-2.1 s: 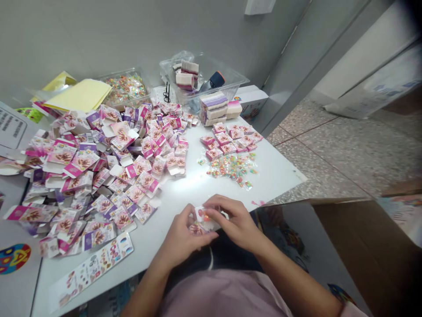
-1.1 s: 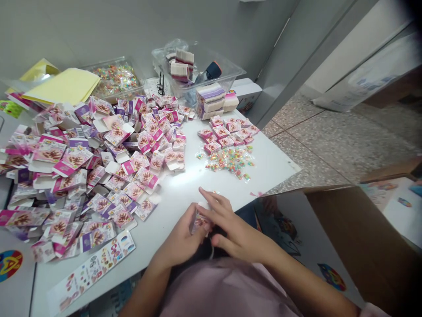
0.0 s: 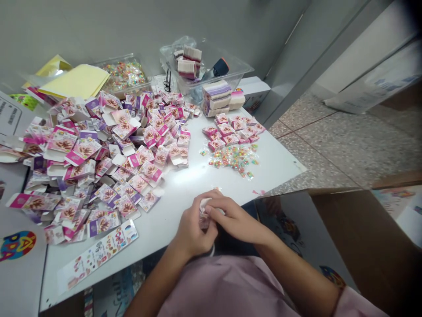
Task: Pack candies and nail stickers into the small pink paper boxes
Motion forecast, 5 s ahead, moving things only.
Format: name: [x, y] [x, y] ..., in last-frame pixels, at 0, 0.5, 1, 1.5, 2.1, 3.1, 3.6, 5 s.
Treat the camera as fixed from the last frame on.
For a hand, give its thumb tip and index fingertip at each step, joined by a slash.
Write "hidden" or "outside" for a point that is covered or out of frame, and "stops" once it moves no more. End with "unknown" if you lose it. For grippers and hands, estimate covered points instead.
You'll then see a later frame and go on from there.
small pink paper box: [205, 214] [208, 202] [211, 209] [205, 208] [208, 215] hidden hidden hidden
nail sticker strip: [99, 254] [99, 254] [99, 254] [99, 254] [99, 254] [99, 254] [96, 263] [168, 230]
left hand: [215, 217]/[212, 199] [219, 208]/[212, 194] [212, 199]/[220, 199] [206, 202]/[209, 193] [196, 190]/[209, 190] [154, 247]/[169, 243] [117, 260]/[104, 246] [156, 243]/[154, 229]
right hand: [205, 208]/[204, 222] [211, 204]/[205, 207] [218, 205]/[211, 200] [207, 208]/[202, 201] [211, 199]/[209, 205] [177, 215]/[175, 218] [120, 251]/[128, 247] [191, 215]/[181, 214]

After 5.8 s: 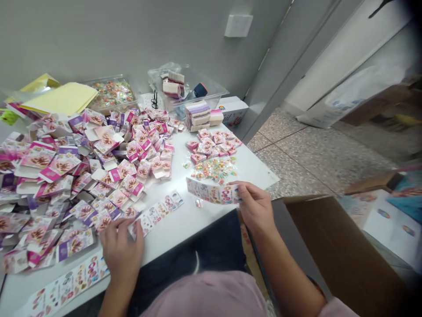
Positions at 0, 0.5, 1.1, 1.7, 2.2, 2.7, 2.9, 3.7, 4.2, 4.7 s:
small pink paper box: [132, 186] [132, 186] [132, 186] [130, 186] [119, 213] [177, 215] [191, 221] [186, 220] [185, 224] [186, 228]
nail sticker strip: [214, 192] [228, 224] [217, 224] [205, 195] [201, 209] [211, 215] [202, 216] hidden hidden hidden
small clear candy packet: [198, 203] [198, 203] [198, 203] [198, 203] [202, 210] [207, 218] hidden hidden hidden hidden
left hand: [139, 222]/[132, 220] [218, 203]/[230, 211] [216, 211]/[220, 222] [149, 190]/[137, 179] [125, 203]/[122, 196] [188, 214]/[178, 203] [195, 221]/[196, 218] [196, 223]/[195, 221] [184, 214]/[188, 221] [168, 207]/[193, 217]
right hand: [241, 187]/[233, 186] [231, 213]/[220, 205] [216, 225]/[214, 219] [205, 208]/[198, 201] [196, 233]/[196, 215] [211, 217]/[209, 207] [203, 220]/[201, 209] [189, 239]/[183, 217] [187, 224]/[178, 218] [189, 218]/[187, 216]

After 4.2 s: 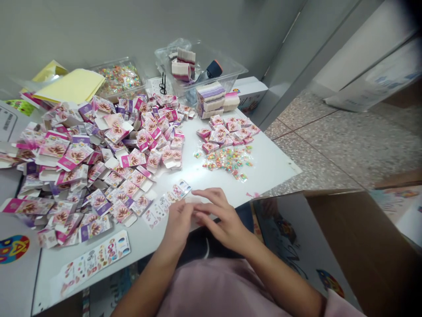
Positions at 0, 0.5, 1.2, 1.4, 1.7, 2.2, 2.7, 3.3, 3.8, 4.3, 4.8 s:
small pink paper box: [196, 214] [198, 218] [202, 223] [200, 222] [201, 218] [218, 142] [219, 139] stops
nail sticker strip: [167, 203] [167, 203] [167, 203] [167, 203] [167, 203] [167, 203] [169, 200] [172, 206] [182, 209] [187, 220] [188, 216]
left hand: [195, 204]/[199, 212] [179, 197]/[205, 207] [190, 202]/[209, 224] unknown
right hand: [199, 215]/[190, 209] [201, 209]/[199, 207] [205, 216]/[207, 219] [206, 223]/[201, 222] [204, 218]/[201, 216] [230, 161]/[228, 160] [178, 191]/[185, 189] [191, 189]/[191, 197] [206, 183]/[204, 191] [195, 226]/[185, 221] [203, 207]/[198, 200]

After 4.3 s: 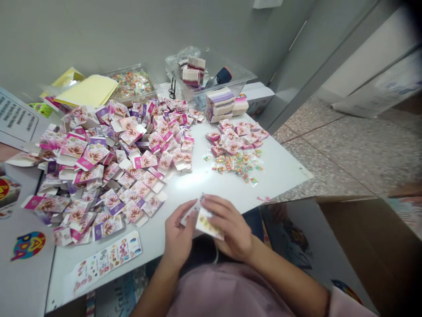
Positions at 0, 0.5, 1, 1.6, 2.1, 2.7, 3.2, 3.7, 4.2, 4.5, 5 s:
small pink paper box: [134, 213] [134, 213] [134, 213] [134, 213] [134, 213] [134, 213] [134, 212] [169, 225] [208, 228] [210, 219] [210, 220]
nail sticker strip: [204, 220] [205, 216] [210, 211] [203, 213] [218, 179] [216, 170] [206, 203] [214, 206] [214, 217] hidden hidden
left hand: [196, 211]/[195, 202] [199, 209]/[197, 202] [200, 213]/[198, 209] [199, 211]/[200, 215] [155, 235]/[152, 228] [129, 252]/[125, 245] [121, 228]/[143, 209] [178, 229]/[172, 224] [219, 234]/[216, 226] [223, 224]/[219, 220] [208, 209]/[215, 214]
right hand: [211, 227]/[202, 221] [219, 208]/[214, 200] [220, 208]/[210, 199] [210, 216]/[199, 204] [222, 193]/[212, 186] [215, 171]/[214, 174] [204, 200]/[204, 196] [211, 204]/[209, 200] [215, 216]/[206, 211] [213, 220]/[207, 217] [214, 222]/[205, 215]

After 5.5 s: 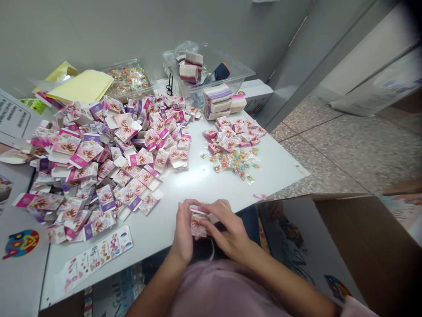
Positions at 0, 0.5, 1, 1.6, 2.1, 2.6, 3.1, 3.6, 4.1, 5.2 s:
small pink paper box: [198, 224] [201, 222] [205, 222] [204, 220] [200, 225] [230, 143] [226, 142] stops
nail sticker strip: [94, 257] [94, 257] [94, 257] [94, 257] [94, 257] [94, 257] [94, 257] [102, 261] [157, 231] [199, 222]
left hand: [183, 201]/[200, 206] [197, 208]/[202, 204] [192, 199]/[207, 205] [193, 202]/[203, 207] [192, 213]/[193, 211] [153, 240]/[155, 237] [129, 250]/[122, 235] [133, 252]/[122, 238] [143, 252]/[129, 232] [196, 215]/[193, 213]
right hand: [204, 220]/[202, 209] [209, 218]/[201, 212] [208, 213]/[205, 212] [206, 221]/[205, 214] [195, 223]/[191, 222] [228, 148]/[235, 143] [139, 239]/[142, 240] [132, 238]/[140, 250] [179, 213]/[175, 217] [199, 226]/[192, 224]

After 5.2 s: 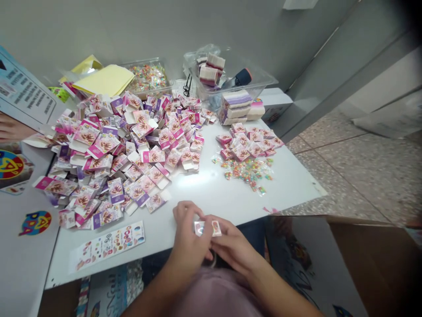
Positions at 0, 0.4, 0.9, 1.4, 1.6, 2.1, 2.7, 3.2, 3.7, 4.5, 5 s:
small pink and purple paper box: [155, 202] [155, 200] [176, 209] [183, 222] [193, 224] [203, 221] [207, 219] [208, 224] stops
nail sticker strip: [207, 228] [240, 206] [269, 188] [274, 190] [256, 204] [227, 213] [231, 214] [212, 215] [218, 215] [209, 214] [209, 214]
small clear candy packet: hidden hidden [260, 190] [262, 192] [247, 204] [223, 211] [223, 212] hidden hidden hidden hidden
left hand: [205, 220]/[202, 217] [179, 213]/[174, 203] [179, 217]/[178, 201] [193, 220]/[183, 211] [207, 224]/[199, 219] [220, 222]/[213, 217] [225, 226]/[216, 215] [223, 226]/[219, 222] [225, 228]/[222, 222] [220, 223]/[215, 222] [221, 223]/[217, 221]
right hand: [208, 232]/[200, 229] [247, 212]/[236, 206] [260, 194]/[262, 189] [265, 193]/[263, 193] [253, 202]/[249, 203] [231, 211]/[225, 204] [227, 210]/[225, 208] [222, 221]/[211, 215] [220, 220]/[215, 202] [217, 219]/[208, 207] [217, 218]/[208, 209]

